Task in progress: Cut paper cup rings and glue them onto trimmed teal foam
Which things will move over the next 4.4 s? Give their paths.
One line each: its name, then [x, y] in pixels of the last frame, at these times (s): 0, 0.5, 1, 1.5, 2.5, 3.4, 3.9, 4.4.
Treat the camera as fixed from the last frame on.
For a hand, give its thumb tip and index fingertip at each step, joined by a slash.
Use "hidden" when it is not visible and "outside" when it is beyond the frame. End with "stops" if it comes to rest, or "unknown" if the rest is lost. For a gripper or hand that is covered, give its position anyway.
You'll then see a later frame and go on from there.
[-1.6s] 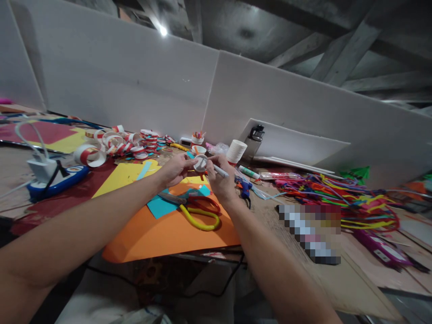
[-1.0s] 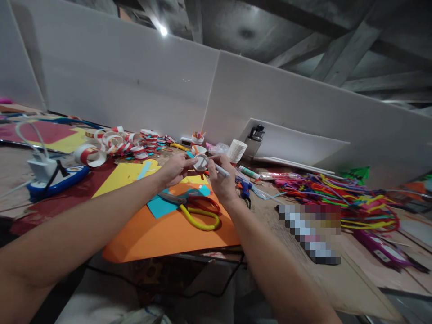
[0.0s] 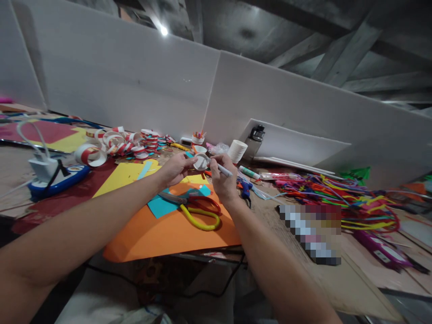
right hand: [213, 159]/[211, 162] [212, 160]/[210, 162] [212, 160]/[210, 162] [213, 159]/[212, 162] [204, 164]/[207, 161] [216, 156]/[214, 156] [205, 162]/[204, 160] [209, 159]/[211, 159]

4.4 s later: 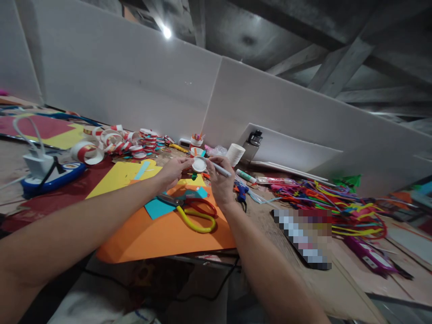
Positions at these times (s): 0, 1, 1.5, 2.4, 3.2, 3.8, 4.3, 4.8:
white paper cup disc with colored strips: [199, 165] [198, 161] [196, 180] [206, 163] [199, 158] stops
left hand: [195, 159]/[198, 164] [194, 157]/[195, 157] [200, 173]/[202, 166] [201, 163]/[202, 165] [196, 158]/[194, 160] [200, 160]/[197, 162] stops
right hand: [208, 161]/[209, 162] [220, 157]/[218, 154] [200, 171]/[199, 161] [211, 162]/[216, 160] [217, 158]/[216, 159] [205, 166]/[206, 167] stops

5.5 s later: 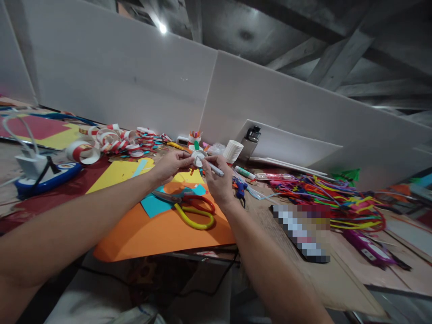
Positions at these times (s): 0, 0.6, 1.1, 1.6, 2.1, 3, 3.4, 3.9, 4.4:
white paper cup disc with colored strips: [198, 158] [198, 156] [199, 159] [194, 153] [188, 152] [191, 155] [195, 161] stops
left hand: [197, 158]/[195, 161] [196, 155]/[195, 158] [197, 158]/[197, 160] [190, 152]/[190, 154] [184, 150]/[183, 151] [187, 153]/[185, 152] [191, 158]/[192, 157] stops
right hand: [204, 161]/[204, 162] [209, 159]/[209, 162] [207, 159]/[208, 162] [214, 156]/[213, 158] [204, 174]/[203, 167] [202, 180]/[199, 178] [202, 163]/[199, 163] [202, 163]/[200, 168] [202, 164]/[200, 167]

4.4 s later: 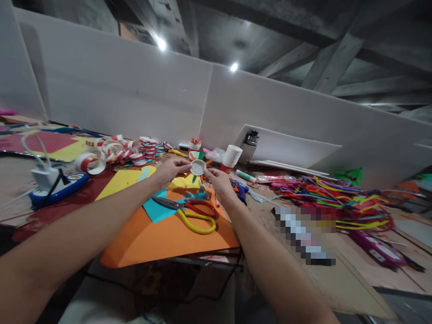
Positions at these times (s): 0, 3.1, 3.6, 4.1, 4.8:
white paper cup disc with colored strips: [197, 167] [127, 170] stops
scissors with yellow and red handles: [188, 210] [188, 210] [187, 211] [203, 185] [202, 186]
right hand: [202, 170]/[201, 173] [205, 171]/[203, 173] [201, 220]/[196, 210] [203, 196]/[204, 183] [206, 196]/[206, 187]

